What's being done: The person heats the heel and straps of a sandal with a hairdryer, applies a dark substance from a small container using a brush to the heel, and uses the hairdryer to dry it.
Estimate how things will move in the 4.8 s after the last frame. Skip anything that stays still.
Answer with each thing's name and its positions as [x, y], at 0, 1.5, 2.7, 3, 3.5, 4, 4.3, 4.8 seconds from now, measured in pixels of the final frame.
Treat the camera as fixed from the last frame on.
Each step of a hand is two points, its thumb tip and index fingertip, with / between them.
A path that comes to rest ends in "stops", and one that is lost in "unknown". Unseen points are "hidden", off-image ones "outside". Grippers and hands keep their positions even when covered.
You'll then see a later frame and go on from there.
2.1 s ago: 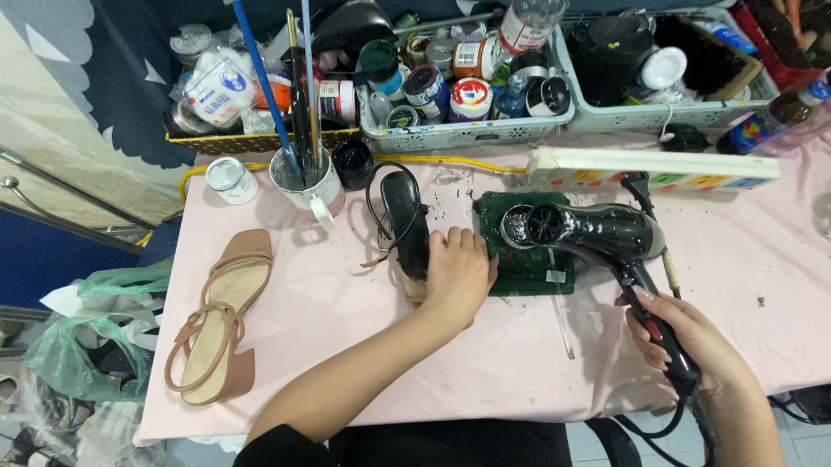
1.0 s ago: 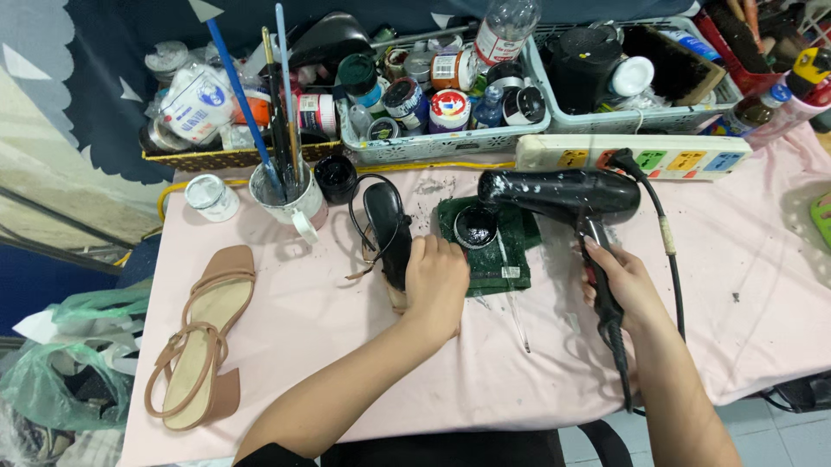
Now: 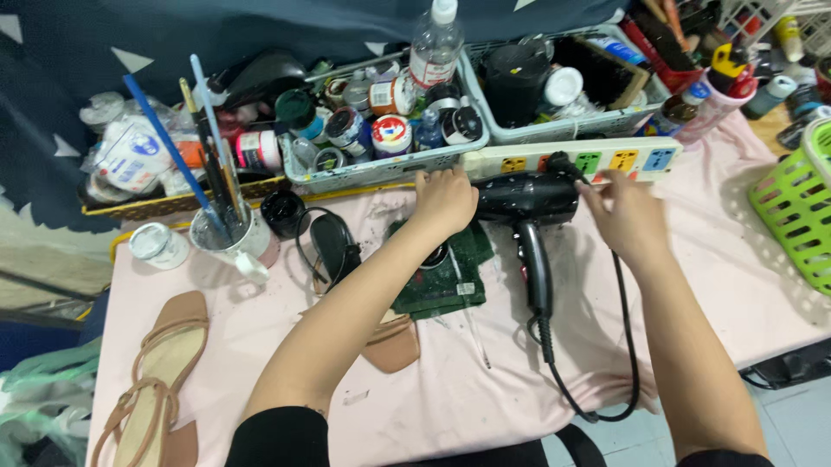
white power strip with coloured sockets: [573, 162] [593, 163] [586, 185] stops
left hand: [472, 187]/[458, 177] [511, 178]/[483, 183] [520, 242]/[512, 174] [519, 242]/[513, 174] [519, 240]/[509, 170] [709, 408]/[701, 367] [698, 277]/[715, 298] [718, 311]/[706, 360]
right hand: [577, 185]/[599, 170] [566, 140]/[582, 140] [641, 225]/[634, 177] [628, 222]/[629, 167] [673, 321]/[657, 325] [715, 156]/[677, 154] [750, 392]/[801, 350] unknown

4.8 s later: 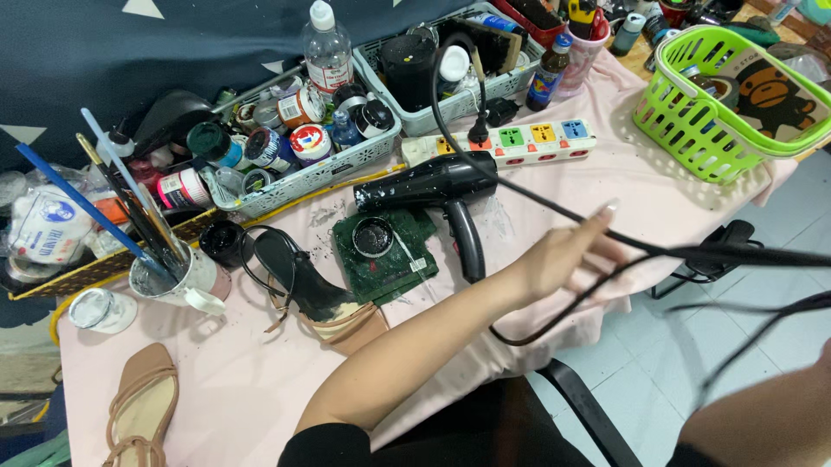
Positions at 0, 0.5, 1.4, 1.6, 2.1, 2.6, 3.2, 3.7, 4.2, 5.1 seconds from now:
tan sandal partly painted black: [313, 292] [313, 292] [313, 292] [313, 292] [313, 292] [313, 292] [301, 308] [288, 307] [287, 308] [294, 308]
left hand: [608, 213]/[613, 258] [609, 306]/[566, 197] [593, 312]/[576, 248] [543, 328]/[545, 283] [315, 312]/[311, 288] [248, 338]/[229, 318] [241, 321]/[251, 319] [241, 318]/[249, 315] [240, 323]/[244, 315] [255, 306]/[243, 290]

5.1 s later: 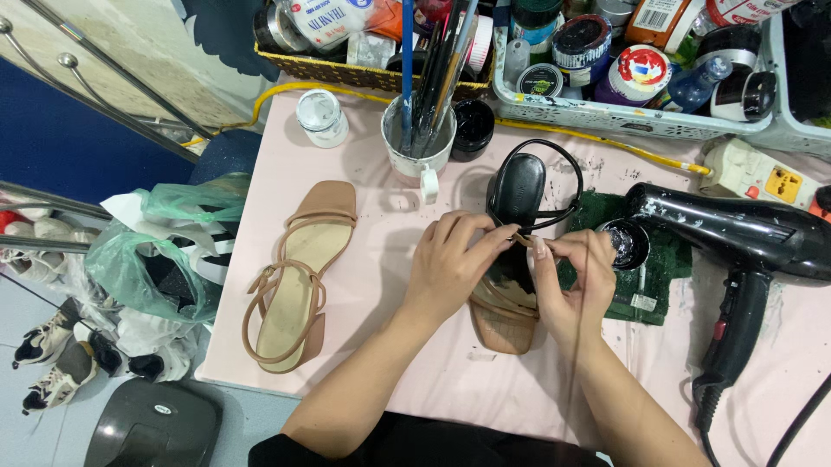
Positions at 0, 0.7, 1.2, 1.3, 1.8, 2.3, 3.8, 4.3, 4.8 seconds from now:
left hand: [506, 247]/[510, 225] [509, 251]/[514, 222] [519, 236]/[522, 218] [519, 234]/[523, 217] [518, 237]/[530, 221] [515, 241]/[522, 222] [508, 238]/[505, 227] [500, 237]/[510, 229] [507, 238]/[509, 223]
right hand: [537, 244]/[542, 246] [541, 244]/[545, 244] [554, 232]/[557, 233] [557, 231]/[558, 231] [556, 224]/[560, 224] [538, 235]/[542, 222] [552, 232]/[557, 233] [547, 235]/[549, 233] [522, 252]/[529, 222]

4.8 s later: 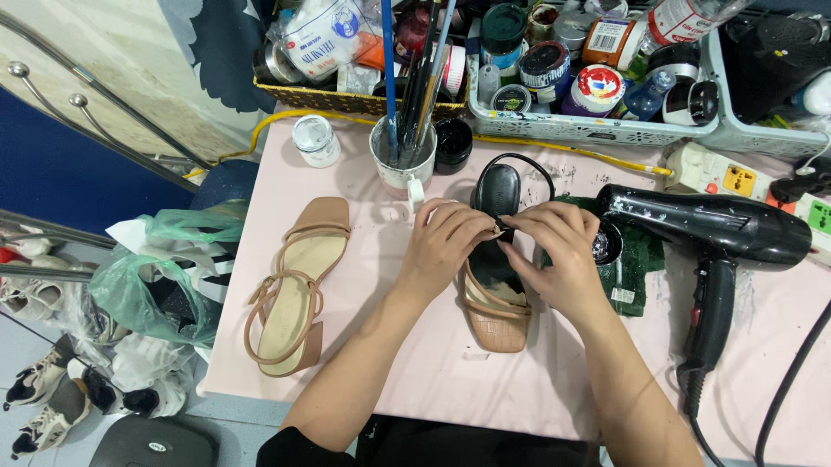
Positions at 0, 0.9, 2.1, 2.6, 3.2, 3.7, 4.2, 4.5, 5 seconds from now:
left hand: [489, 235]/[489, 220] [496, 249]/[495, 229] [485, 232]/[482, 217] [477, 226]/[479, 207] [488, 238]/[491, 216] [490, 239]/[490, 221] [501, 240]/[498, 230] stops
right hand: [503, 248]/[507, 219] [510, 249]/[515, 236] [514, 241]/[518, 229] [517, 251]/[521, 235] [566, 228]/[561, 199] [537, 226]/[538, 222] [535, 230]/[537, 229] stops

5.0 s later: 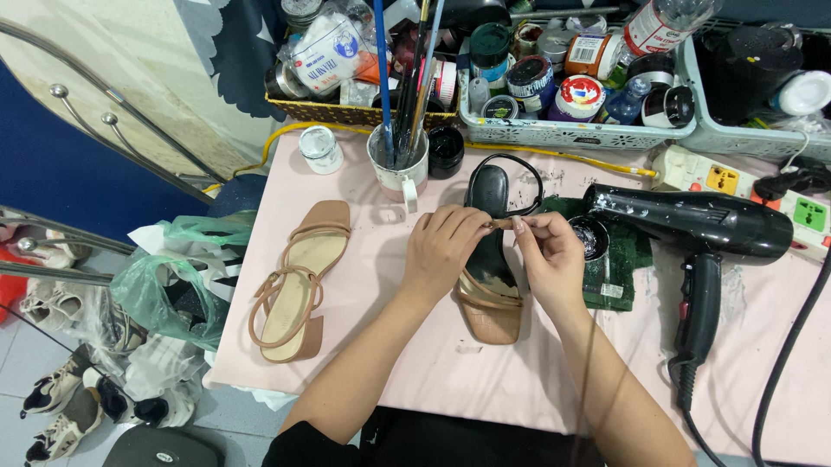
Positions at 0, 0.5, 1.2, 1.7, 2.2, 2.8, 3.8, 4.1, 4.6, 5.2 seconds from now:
left hand: [486, 232]/[484, 217] [482, 233]/[485, 217] [477, 231]/[471, 216] [472, 226]/[451, 194] [462, 221]/[438, 196] [470, 227]/[462, 204] [468, 224]/[462, 208] [468, 226]/[463, 208] [465, 227]/[464, 203] [443, 211]/[441, 188]
right hand: [519, 227]/[519, 226] [511, 232]/[512, 220] [494, 231]/[490, 215] [488, 232]/[484, 216] [493, 228]/[492, 213] [483, 239]/[486, 207] [492, 229]/[500, 222] [493, 231]/[502, 222] [496, 229]/[502, 220] [535, 221]/[534, 204]

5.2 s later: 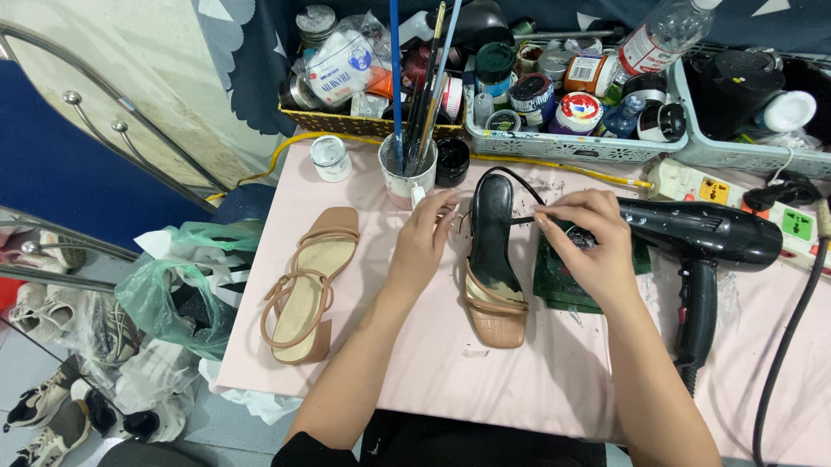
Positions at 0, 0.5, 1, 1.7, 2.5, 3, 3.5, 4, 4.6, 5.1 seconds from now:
left hand: [453, 216]/[451, 193] [455, 232]/[447, 229] [462, 230]/[457, 219] [497, 258]/[498, 263] [519, 278]/[505, 282] [529, 292]/[509, 291] [531, 238]/[525, 217] [549, 218]/[542, 207] [532, 210]/[516, 197] [494, 192]/[465, 201]
right hand: [542, 226]/[542, 209] [587, 230]/[591, 221] [563, 251]/[564, 243] [520, 275]/[518, 257] [529, 236]/[527, 218] [551, 230]/[550, 206] [552, 250]/[547, 242] [567, 245]/[548, 244] [565, 256]/[552, 233] [531, 276]/[532, 232]

